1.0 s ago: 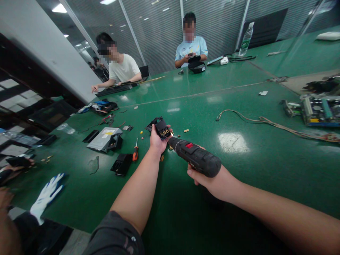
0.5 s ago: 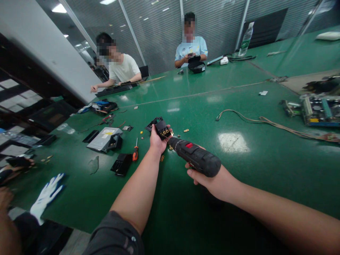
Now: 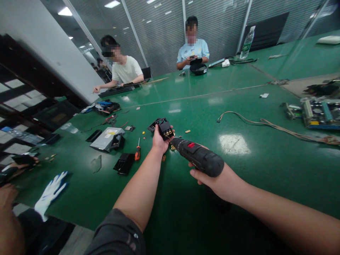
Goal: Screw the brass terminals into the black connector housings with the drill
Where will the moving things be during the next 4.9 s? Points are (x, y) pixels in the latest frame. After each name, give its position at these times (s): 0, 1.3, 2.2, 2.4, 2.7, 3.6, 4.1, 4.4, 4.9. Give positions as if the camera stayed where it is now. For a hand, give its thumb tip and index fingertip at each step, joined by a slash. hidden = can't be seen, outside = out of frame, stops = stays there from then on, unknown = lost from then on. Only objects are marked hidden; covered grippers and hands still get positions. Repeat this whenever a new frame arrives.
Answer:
black cordless drill: (200, 157) (201, 158) (202, 158) (203, 156) (208, 151) (207, 152) stops
black connector housing with brass terminals: (166, 130) (166, 130) (165, 130) (166, 130) (168, 129) (168, 130) (170, 129) (172, 130) (173, 130)
left hand: (156, 125)/(167, 123) (157, 125)/(168, 123) (155, 125)/(166, 123) (157, 125)/(167, 123) (165, 126)/(165, 124) (161, 124)/(166, 124) (163, 123)/(166, 123) (168, 123)/(168, 124) (170, 124)/(169, 124)
right hand: (189, 170)/(186, 145) (190, 171)/(190, 147) (191, 170)/(192, 146) (191, 168)/(192, 145) (192, 164)/(195, 156) (191, 166)/(192, 155) (191, 166)/(191, 152) stops

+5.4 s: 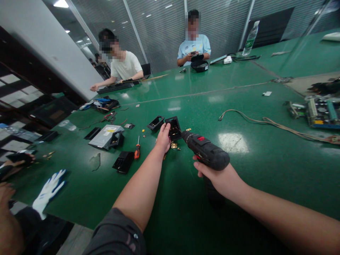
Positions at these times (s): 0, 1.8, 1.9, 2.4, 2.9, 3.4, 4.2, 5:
black cordless drill: (207, 151) (215, 145) (214, 146) (208, 153) (207, 153) (207, 152) (207, 150) (205, 153)
left hand: (170, 121)/(169, 123) (177, 127)/(173, 124) (175, 126)/(173, 124) (161, 121)/(170, 123) (162, 120)/(171, 122) (163, 121)/(172, 124) (163, 123)/(170, 123) (160, 123)/(171, 125)
right hand: (192, 164)/(195, 152) (198, 154)/(198, 154) (197, 155)/(197, 155) (192, 168)/(194, 158) (192, 168)/(194, 158) (192, 166)/(192, 151) (192, 165)/(192, 151) (193, 167)/(192, 145)

